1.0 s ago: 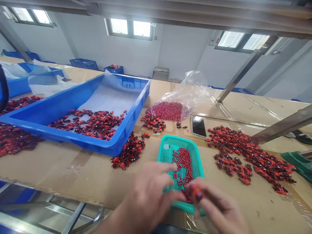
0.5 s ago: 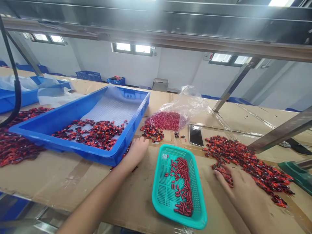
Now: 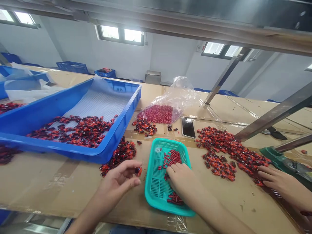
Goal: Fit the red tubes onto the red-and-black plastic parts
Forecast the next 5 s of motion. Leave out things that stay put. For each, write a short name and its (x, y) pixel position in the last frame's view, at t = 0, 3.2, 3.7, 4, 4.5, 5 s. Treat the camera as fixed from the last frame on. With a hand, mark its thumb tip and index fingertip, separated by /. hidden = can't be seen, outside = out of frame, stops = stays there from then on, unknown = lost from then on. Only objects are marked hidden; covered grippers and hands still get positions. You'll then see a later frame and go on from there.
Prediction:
red-and-black plastic part: (138, 172) (177, 230) hidden hidden hidden hidden
red-and-black plastic part: hidden hidden hidden hidden (150, 195) (155, 207)
left hand: (138, 173)/(141, 166) (164, 220)/(168, 217) (149, 143)/(147, 138) (148, 151)/(152, 150) (154, 197)/(145, 192) (148, 207)/(149, 214)
right hand: (171, 174)/(169, 176) (187, 232)/(169, 215) (213, 155)/(217, 155) (175, 165)/(170, 161) (174, 163)/(170, 169) (168, 218)/(164, 220)

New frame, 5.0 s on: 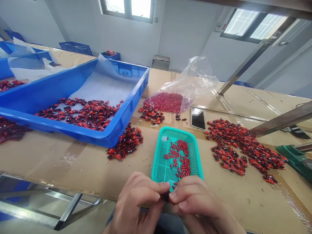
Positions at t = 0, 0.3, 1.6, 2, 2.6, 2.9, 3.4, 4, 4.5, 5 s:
red-and-black plastic part: (165, 196) (171, 206) hidden hidden hidden hidden hidden hidden hidden hidden
red-and-black plastic part: hidden hidden hidden hidden (153, 171) (157, 184) hidden hidden (175, 210) (182, 221)
left hand: (156, 194)/(159, 203) (160, 196)/(159, 217) (145, 138)/(145, 139) (148, 128)/(145, 125) (160, 174)/(152, 165) (159, 185)/(160, 177) (166, 204)/(175, 193) (165, 205)/(177, 201) (174, 210)/(177, 207) (176, 214)/(182, 232)
right hand: (180, 209)/(178, 213) (181, 214)/(183, 221) (218, 153)/(217, 153) (197, 158)/(196, 153) (179, 162)/(175, 165) (173, 181)/(175, 191) (168, 197)/(179, 205) (162, 212)/(165, 217) (177, 204)/(167, 214) (186, 223)/(169, 217)

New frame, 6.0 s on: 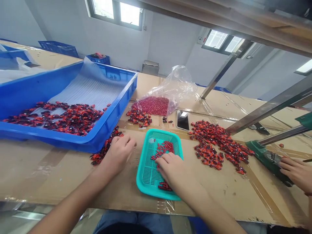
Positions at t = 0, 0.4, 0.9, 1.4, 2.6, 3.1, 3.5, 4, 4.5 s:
red-and-black plastic part: hidden hidden (128, 173) (135, 199) (146, 216) hidden hidden hidden hidden
red-and-black plastic part: hidden hidden hidden hidden hidden hidden hidden (133, 143) (134, 180)
left hand: (133, 144)/(134, 149) (132, 167)/(134, 168) (128, 171)/(131, 172) (132, 198)/(137, 186) (130, 217)/(144, 207) (141, 216)/(150, 213) (134, 137)/(133, 133) (136, 146)/(136, 142) (136, 182)/(138, 178)
right hand: (159, 167)/(157, 165) (162, 165)/(158, 168) (158, 165)/(152, 164) (141, 219)/(144, 212) (148, 231)/(138, 206) (150, 219)/(145, 201) unknown

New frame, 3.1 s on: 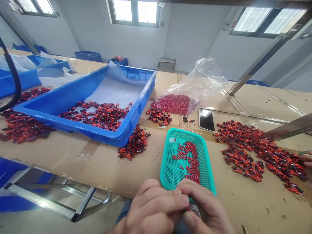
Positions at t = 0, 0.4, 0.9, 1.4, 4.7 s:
red-and-black plastic part: hidden hidden (155, 140) (160, 177) hidden
left hand: (174, 213)/(184, 213) (155, 134)/(154, 130) (158, 143)/(158, 139) (162, 179)/(164, 175) (144, 142)/(146, 140)

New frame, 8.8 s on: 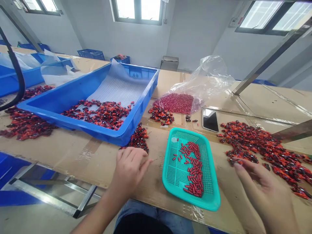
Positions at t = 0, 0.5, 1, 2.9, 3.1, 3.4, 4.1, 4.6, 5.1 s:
red-and-black plastic part: hidden hidden hidden hidden hidden (158, 158) (175, 187) (188, 194) (200, 201)
left hand: (150, 158)/(148, 158) (149, 150)/(153, 151) (159, 176)/(163, 168) (145, 144)/(155, 148) unknown
right hand: (234, 166)/(232, 164) (209, 159)/(204, 156) (191, 161)/(187, 165) (233, 152)/(239, 158) (232, 148)/(235, 148) (189, 167)/(188, 170) (188, 192)/(193, 200) outside/(179, 204) (201, 210)/(191, 189)

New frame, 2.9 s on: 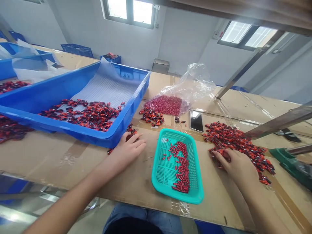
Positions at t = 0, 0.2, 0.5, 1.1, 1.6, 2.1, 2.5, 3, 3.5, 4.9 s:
red-and-black plastic part: hidden hidden (147, 159) (162, 185) (175, 191) (186, 197) hidden hidden hidden hidden
red-and-black plastic part: hidden hidden hidden hidden hidden hidden hidden (142, 173) (156, 190) (180, 205)
right hand: (214, 150)/(219, 155) (213, 147)/(216, 147) (177, 166)/(176, 169) (175, 189)/(179, 196) (171, 230)/(166, 202) (187, 204)/(178, 187) (226, 152)/(228, 155) (178, 174)/(177, 180) (173, 189)/(173, 194) (181, 209)/(169, 200)

